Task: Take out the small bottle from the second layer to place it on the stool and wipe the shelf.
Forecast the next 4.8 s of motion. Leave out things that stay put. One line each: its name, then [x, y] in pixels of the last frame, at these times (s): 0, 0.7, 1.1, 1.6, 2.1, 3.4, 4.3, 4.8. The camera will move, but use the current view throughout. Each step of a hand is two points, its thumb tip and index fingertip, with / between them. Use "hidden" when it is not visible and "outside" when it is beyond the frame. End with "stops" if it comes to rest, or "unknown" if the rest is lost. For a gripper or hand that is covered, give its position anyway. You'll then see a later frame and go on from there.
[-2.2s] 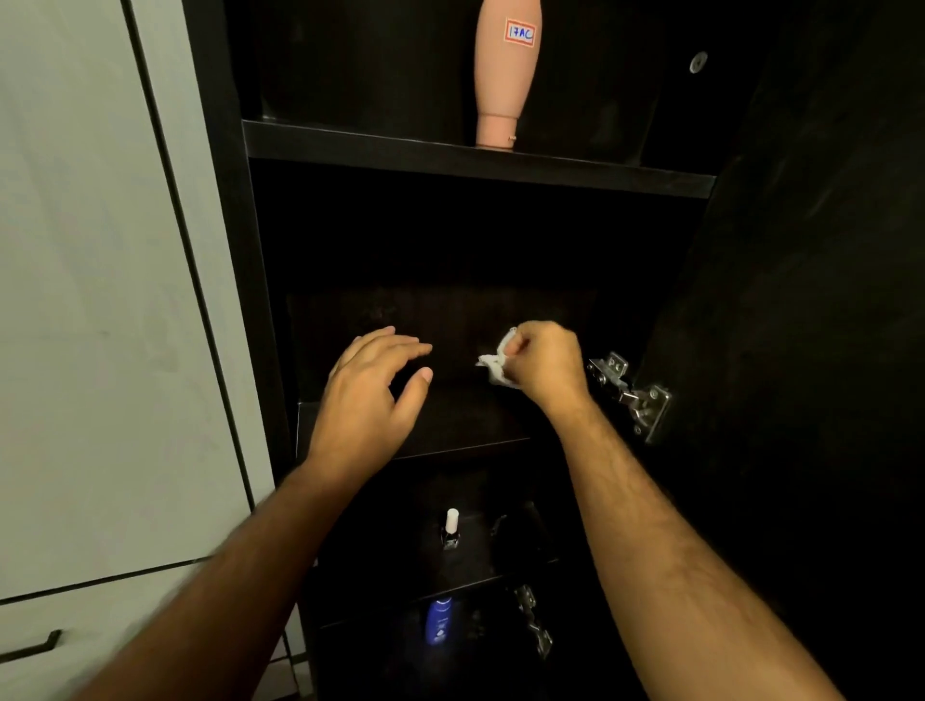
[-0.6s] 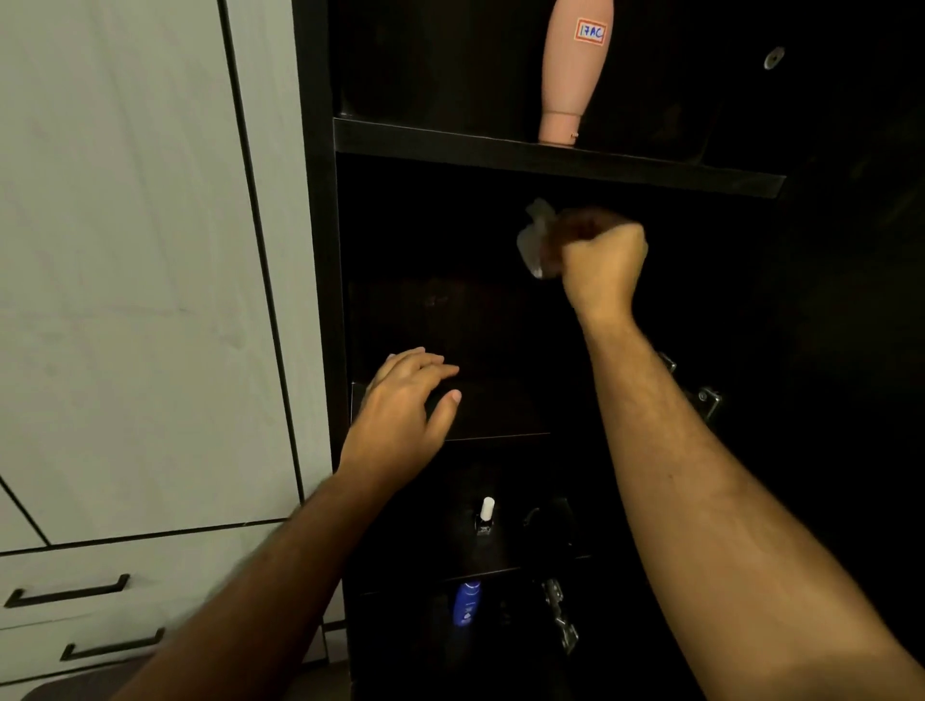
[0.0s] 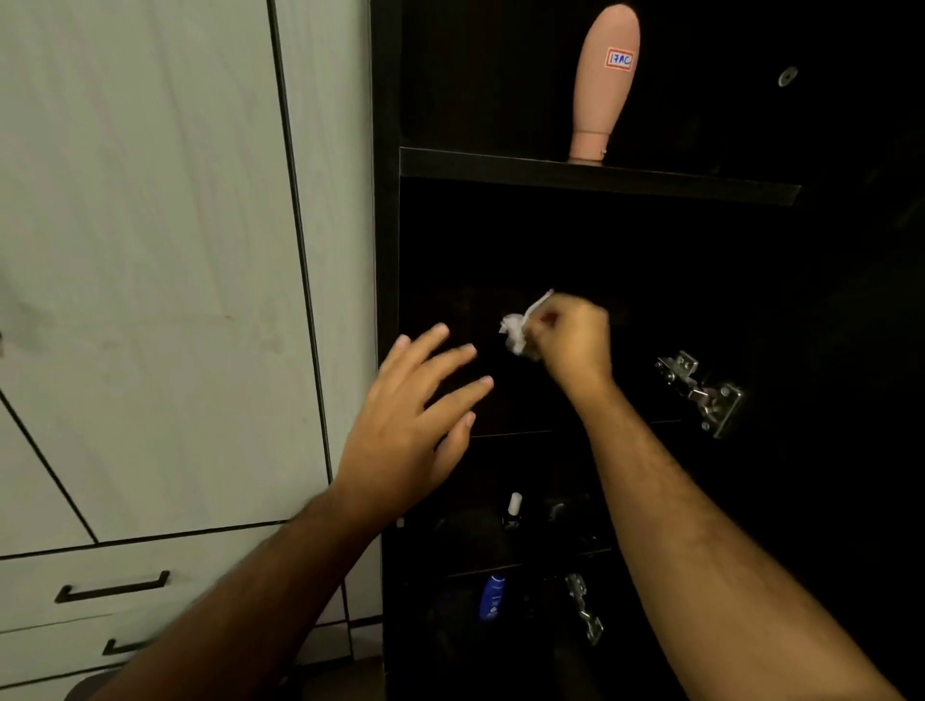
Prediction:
crumpled white wipe: [517, 330] [479, 357] [517, 211] [427, 333] [448, 210] [401, 399] [401, 356] [399, 285]
left hand: [464, 406]/[478, 368] [424, 354]/[372, 276] [407, 324]/[351, 253] [399, 329]/[355, 264] [398, 327]/[355, 263] [385, 330]/[347, 270] [358, 318]/[310, 253] [365, 298]/[325, 233]
right hand: [530, 324]/[527, 324] [487, 351]/[492, 350] [541, 213]/[551, 195] [435, 340]/[433, 345] [470, 213]/[465, 208] [404, 398]/[397, 394] [396, 384]/[408, 334] [388, 310]/[387, 246]

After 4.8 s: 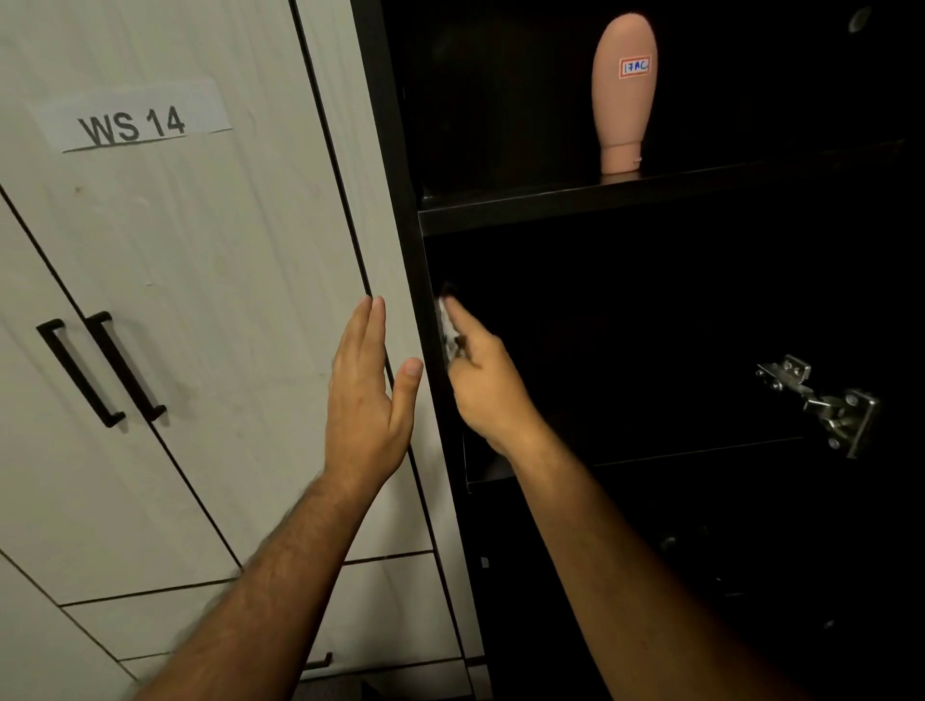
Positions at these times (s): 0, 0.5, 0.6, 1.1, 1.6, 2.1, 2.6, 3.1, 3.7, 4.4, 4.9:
crumpled white wipe: [449, 331] [439, 297] [434, 305] [442, 354] [468, 447] [534, 455] [726, 434] hidden hidden [763, 340] [673, 419]
left hand: [413, 351]/[375, 297] [398, 348]/[366, 295] [395, 354]/[366, 300] [398, 379]/[373, 324] [421, 420]/[398, 370] [470, 455]/[434, 395] [616, 450]/[581, 385] [636, 419]/[606, 368] [629, 418]/[613, 373] [604, 428]/[606, 392] [572, 483]/[574, 450]
right hand: [442, 357]/[434, 296] [446, 315]/[437, 266] [438, 327]/[436, 274] [448, 340]/[440, 305] [466, 475]/[468, 434] [542, 483]/[530, 451] [743, 431]/[728, 429] [788, 247]/[790, 258] [723, 309]/[776, 214] [789, 377]/[767, 338] [676, 425]/[677, 428]

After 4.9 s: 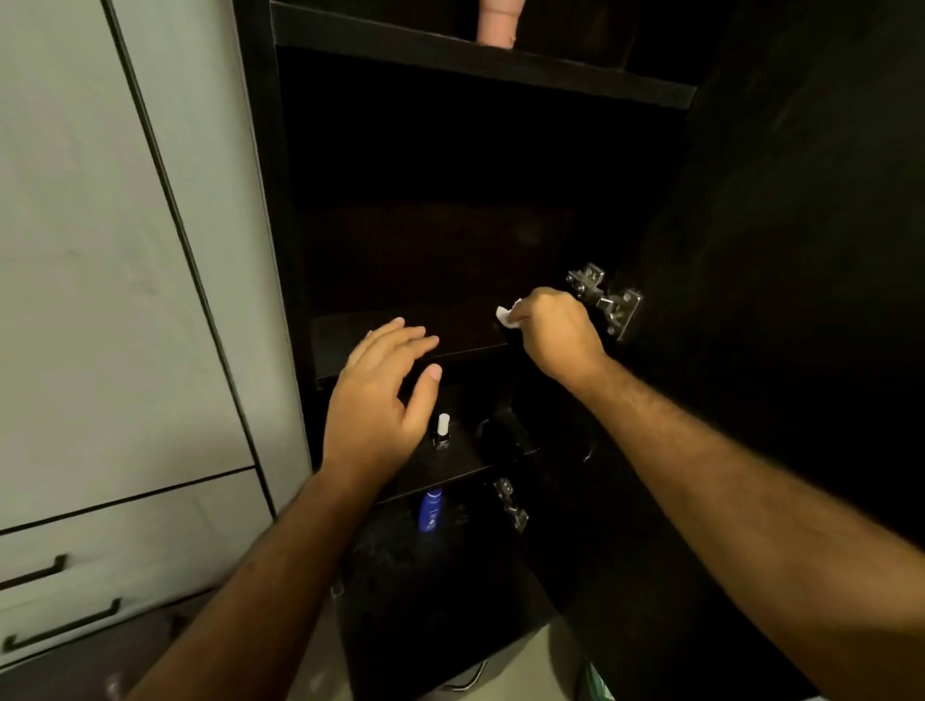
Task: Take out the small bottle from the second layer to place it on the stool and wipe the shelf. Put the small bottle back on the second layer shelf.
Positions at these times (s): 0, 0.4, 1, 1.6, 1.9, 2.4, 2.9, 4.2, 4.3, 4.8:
crumpled white wipe: [507, 314] [492, 337] [380, 362] [569, 333] [516, 402] [514, 353] [428, 443] outside outside outside
left hand: [431, 365]/[432, 336] [413, 435]/[413, 404] [337, 453]/[339, 430] [420, 427]/[415, 404] [425, 454]/[419, 431] [424, 457]/[412, 433] [395, 484]/[386, 462] outside outside outside
right hand: [511, 318]/[509, 322] [494, 349]/[494, 333] [385, 377]/[385, 371] [570, 342]/[573, 330] [520, 407]/[517, 399] [512, 360]/[513, 350] [426, 450]/[424, 436] outside outside outside

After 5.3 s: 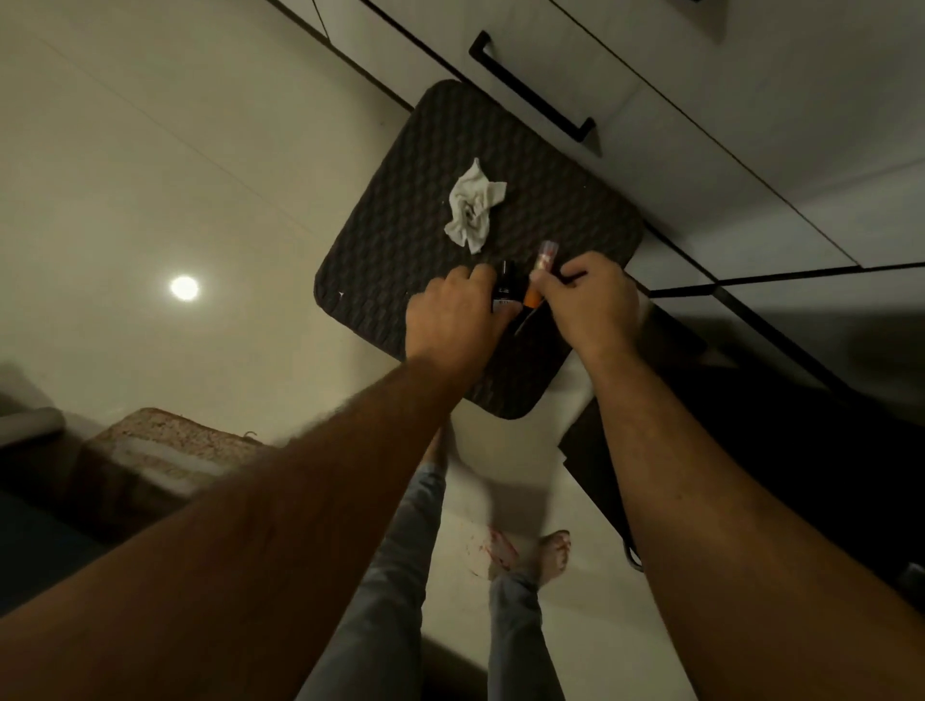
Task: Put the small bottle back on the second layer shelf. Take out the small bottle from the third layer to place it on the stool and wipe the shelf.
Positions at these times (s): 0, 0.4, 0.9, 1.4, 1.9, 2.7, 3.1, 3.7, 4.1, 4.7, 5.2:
black-capped bottle with blue-white label: [506, 289] [512, 285] [644, 409] hidden hidden hidden hidden hidden hidden hidden hidden
orange lip balm tube: [541, 273] [534, 271] [787, 455] hidden hidden hidden hidden hidden hidden hidden hidden
left hand: [514, 300]/[490, 272] [515, 296]/[502, 294] [675, 469]/[657, 426] unknown
right hand: [537, 270]/[559, 267] [524, 281]/[529, 295] [776, 457]/[768, 450] unknown

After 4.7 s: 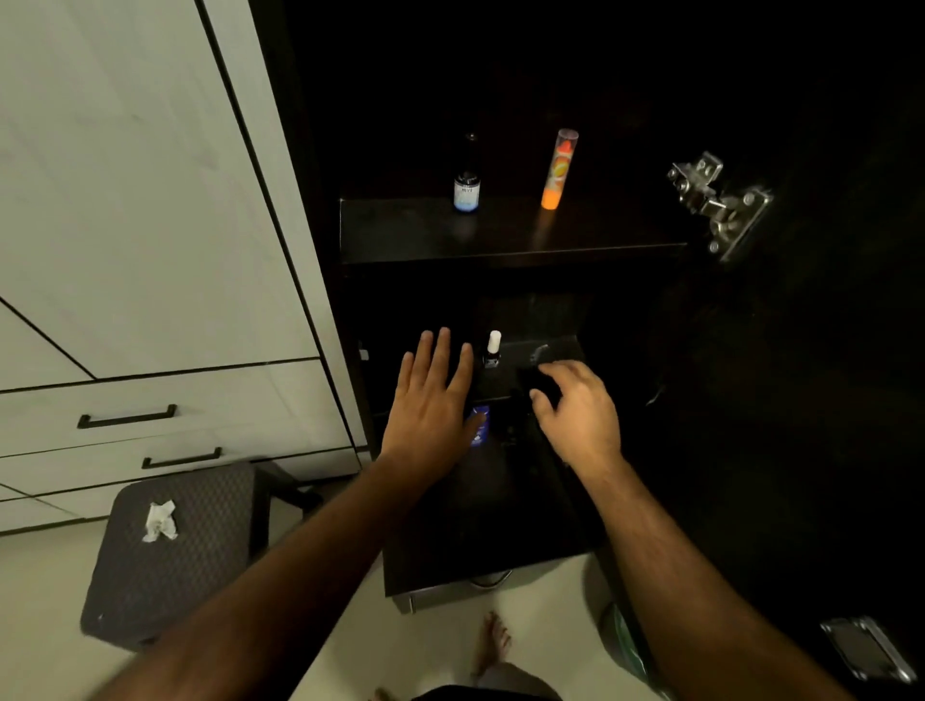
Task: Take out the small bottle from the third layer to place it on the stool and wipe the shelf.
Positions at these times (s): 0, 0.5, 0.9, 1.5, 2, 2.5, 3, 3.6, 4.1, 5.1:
crumpled white wipe: [160, 520] [160, 520] [160, 520] [160, 520] [160, 520] [160, 520] [160, 520] [160, 520] [160, 520] [241, 513]
white-capped dark nail polish bottle: [493, 350] [493, 350] [493, 350] [473, 394] [347, 502] [213, 554] [176, 538] [199, 523] [192, 523] [201, 523]
left hand: [482, 411]/[463, 338] [485, 381]/[464, 331] [484, 359]/[477, 343] [470, 414]/[463, 402] [351, 523]/[351, 521] [214, 572]/[217, 564] [173, 550]/[178, 541] [194, 532]/[200, 533] [159, 543]/[165, 542] [192, 561]/[196, 557]
right hand: [535, 391]/[543, 364] [516, 365]/[517, 350] [501, 362]/[495, 351] [481, 410]/[477, 406] [361, 517]/[356, 514] [227, 569]/[229, 565] [181, 550]/[183, 541] [199, 535]/[205, 541] [198, 508]/[201, 504] [242, 520]/[241, 509]

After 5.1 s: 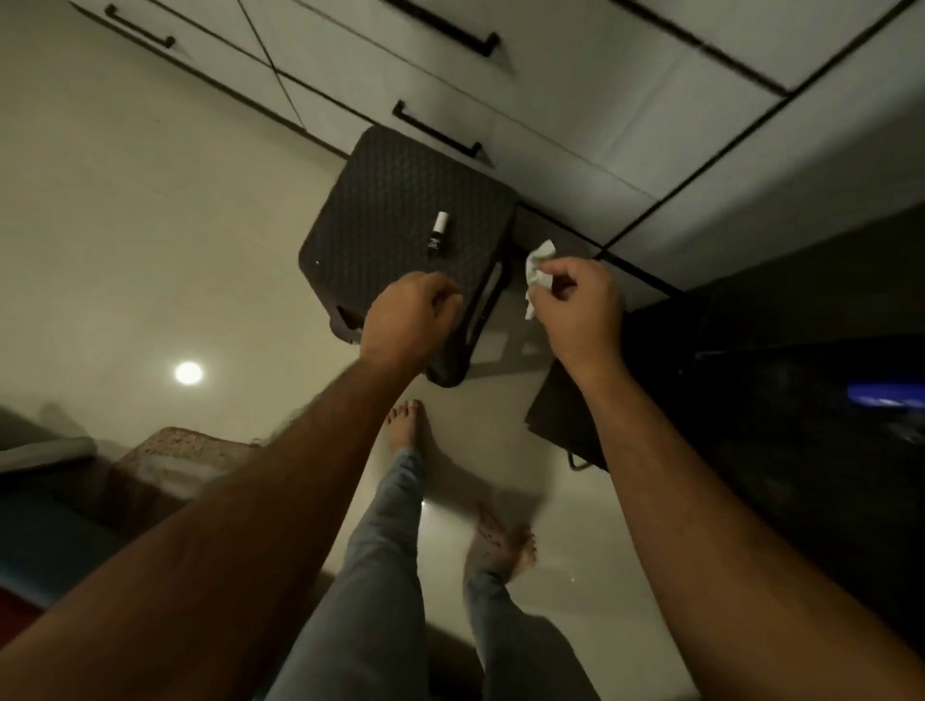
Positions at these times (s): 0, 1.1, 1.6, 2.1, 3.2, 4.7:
crumpled white wipe: [538, 276] outside outside outside outside outside
left hand: [455, 294]/[456, 290] outside outside outside outside outside
right hand: [534, 286]/[537, 269] outside outside outside outside outside

